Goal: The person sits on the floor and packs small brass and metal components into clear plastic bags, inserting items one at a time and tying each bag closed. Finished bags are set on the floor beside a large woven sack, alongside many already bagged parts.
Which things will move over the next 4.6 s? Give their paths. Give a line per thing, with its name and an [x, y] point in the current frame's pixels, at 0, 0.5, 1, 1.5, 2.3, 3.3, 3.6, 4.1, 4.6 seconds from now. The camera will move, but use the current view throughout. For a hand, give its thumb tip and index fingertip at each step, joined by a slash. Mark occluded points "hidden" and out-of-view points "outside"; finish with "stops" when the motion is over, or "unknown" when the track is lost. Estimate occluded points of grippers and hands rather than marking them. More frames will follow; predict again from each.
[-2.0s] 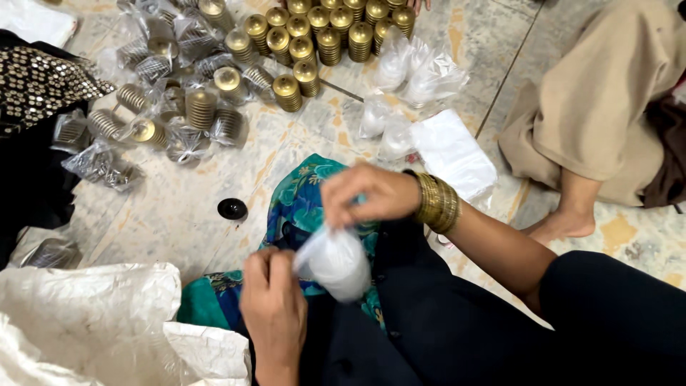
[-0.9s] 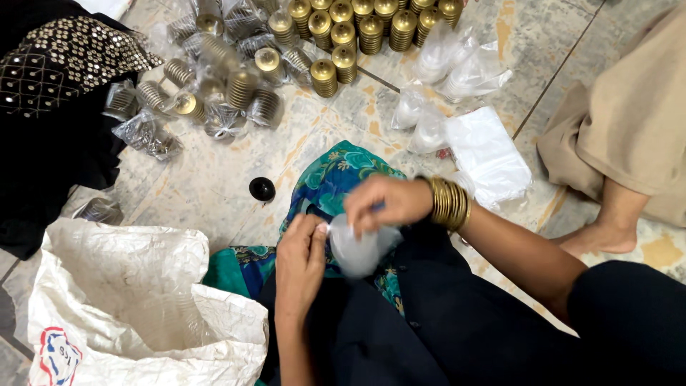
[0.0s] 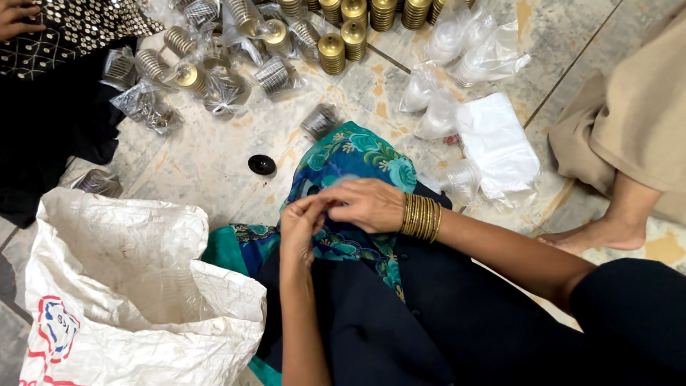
clear bag of stacked transparent cups: [341, 191] [353, 228] [345, 220] [351, 217] [331, 203] [352, 215] [347, 213] [342, 211] [343, 208]
left hand: [321, 197]/[328, 203] [334, 204]/[341, 206] [328, 198]/[324, 199] [331, 198]/[328, 197] [313, 195]/[314, 194] [336, 200]/[338, 199] [331, 198]/[330, 199] [331, 200]/[330, 199] [337, 197]/[332, 195]
right hand: [345, 217]/[336, 212] [335, 196]/[333, 192] [338, 205]/[328, 190] [336, 200]/[337, 187] [344, 193]/[349, 192] [341, 195]/[336, 187] [341, 201]/[334, 180] [337, 205]/[340, 197] [347, 195]/[343, 187]

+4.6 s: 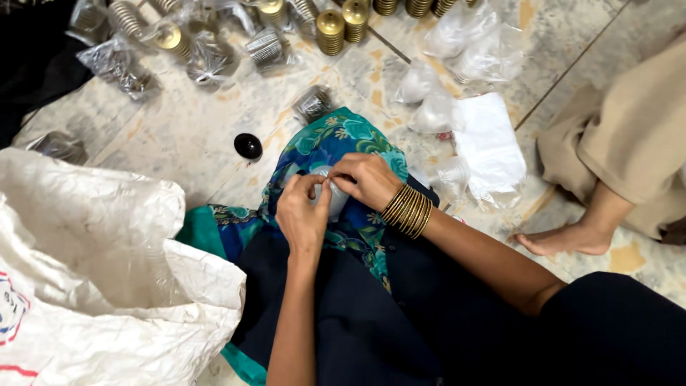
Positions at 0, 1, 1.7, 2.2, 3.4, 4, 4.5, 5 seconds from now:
clear bag of stacked transparent cups: [331, 195] [321, 187] [324, 187] [324, 189] [325, 123] hidden hidden hidden
clear bag of stacked transparent cups: [450, 177] [450, 177] [450, 177] [450, 177] [450, 177] [450, 177] [448, 164] [390, 169]
left hand: [325, 184]/[320, 182] [318, 172]/[319, 171] [324, 175]/[322, 177] [322, 179]/[318, 178] [272, 179]/[273, 175] [258, 197]/[257, 192] [295, 186]/[293, 180] [386, 216]/[358, 162]
right hand: [336, 183]/[332, 174] [323, 177]/[326, 171] [328, 179]/[328, 170] [331, 183]/[334, 173] [317, 149]/[321, 117] [403, 185]/[391, 156] [442, 169]/[445, 150] [408, 148]/[379, 154]

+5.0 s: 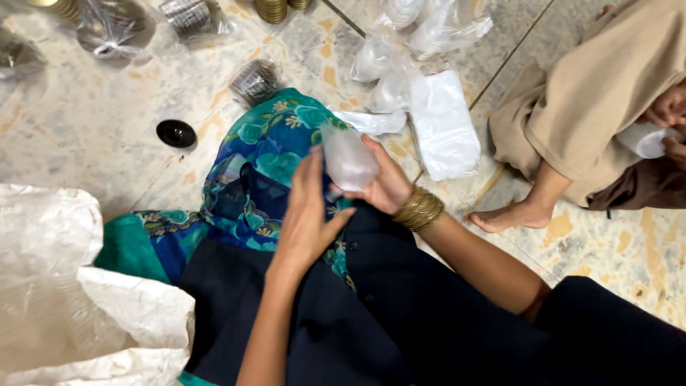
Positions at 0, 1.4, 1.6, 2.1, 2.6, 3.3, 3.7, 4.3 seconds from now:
clear bag of stacked transparent cups: [348, 159] [254, 203] [200, 144] hidden hidden hidden hidden hidden
large white woven sack with red print: [75, 300] [75, 300] [75, 300] [75, 300] [75, 300] outside outside [38, 336]
left hand: [348, 213]/[313, 155] [216, 187]/[214, 185] [248, 221]/[245, 221] [275, 219]/[272, 218] [240, 214]/[226, 208] outside outside outside
right hand: [367, 134]/[335, 140] [262, 226]/[242, 178] [197, 149]/[212, 111] [286, 163]/[284, 139] [372, 105]/[381, 74] [59, 232]/[100, 231] outside/[55, 341] [206, 184]/[201, 186]

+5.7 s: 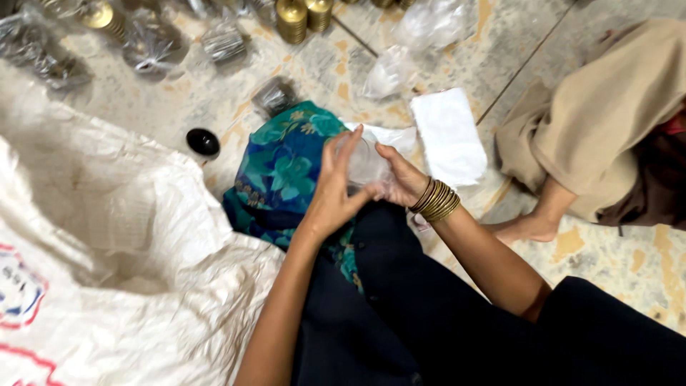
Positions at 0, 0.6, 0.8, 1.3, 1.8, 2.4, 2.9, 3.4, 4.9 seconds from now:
clear bag of stacked transparent cups: [366, 162] [328, 183] [343, 191] [348, 188] [352, 189] [354, 194] [332, 206] [323, 198] [306, 171]
left hand: [378, 187]/[354, 129] [323, 183]/[320, 146] [336, 185]/[323, 146] [325, 190]/[316, 163] [305, 180]/[307, 175] [327, 180]/[324, 177] [323, 178]/[322, 175] [308, 194]/[306, 192] [294, 198]/[292, 177]
right hand: [378, 141]/[352, 152] [352, 176]/[349, 170] [349, 169]/[346, 163] [367, 171]/[348, 162] [354, 190]/[346, 164] [354, 188]/[347, 170] [347, 205]/[341, 193] [343, 210]/[339, 194] [330, 167]/[330, 158]

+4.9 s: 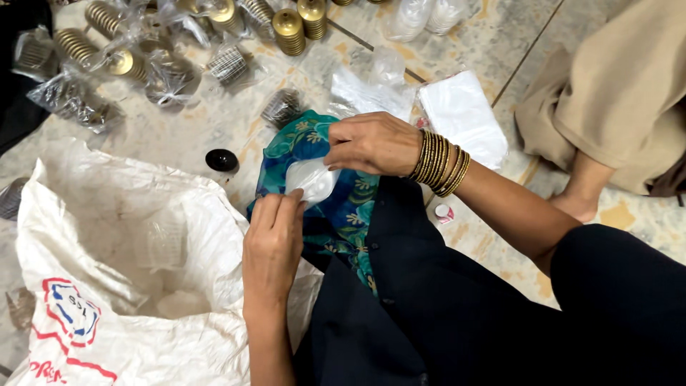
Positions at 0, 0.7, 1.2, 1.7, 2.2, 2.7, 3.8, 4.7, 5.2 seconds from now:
clear bag of stacked transparent cups: [312, 180] [306, 202] [337, 223] [312, 186] [292, 194] [316, 215] [336, 210] [307, 184] [316, 171]
left hand: [303, 206]/[298, 187] [282, 212]/[289, 192] [290, 236]/[294, 212] [271, 180]/[266, 180] [262, 172]/[258, 176] [274, 183]/[282, 202] [308, 199]/[312, 196] [299, 187]/[300, 184] [312, 177]/[304, 176]
right hand: [335, 173]/[334, 164] [319, 190]/[296, 168] [365, 207]/[368, 211] [315, 141]/[315, 140] [313, 163]/[317, 169] [323, 168]/[323, 167] [315, 192]/[313, 184] [321, 192]/[306, 179] [315, 171]/[308, 154]

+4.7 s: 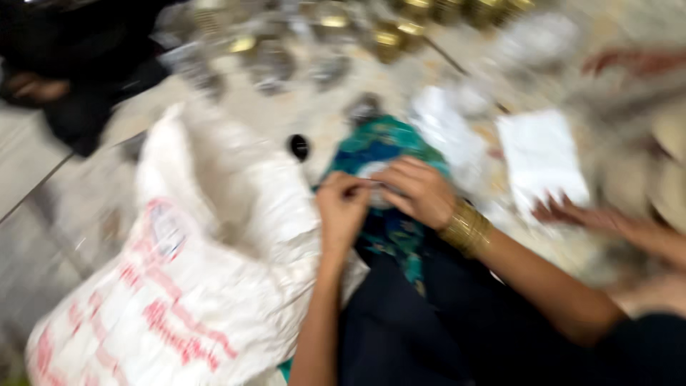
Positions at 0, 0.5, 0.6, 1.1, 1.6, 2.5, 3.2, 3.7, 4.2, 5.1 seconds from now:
clear bag of stacked transparent cups: [374, 182] [385, 172] [376, 173] [374, 182] [383, 157] [407, 190] [403, 194] [395, 195] stops
left hand: [366, 183]/[367, 181] [380, 178]/[373, 174] [374, 177]/[371, 175] [373, 183]/[372, 179] [373, 170]/[372, 171] [403, 177]/[404, 171] [392, 183]/[391, 182] [387, 184]/[383, 182] [391, 184]/[386, 182] [392, 185]/[388, 179]
right hand: [385, 193]/[376, 177] [384, 172]/[383, 155] [384, 177]/[390, 163] [382, 188]/[383, 181] [405, 163]/[406, 157] [409, 172]/[411, 170] [403, 182]/[399, 167] [395, 187]/[392, 175] [397, 178]/[395, 172] [403, 187]/[407, 178]

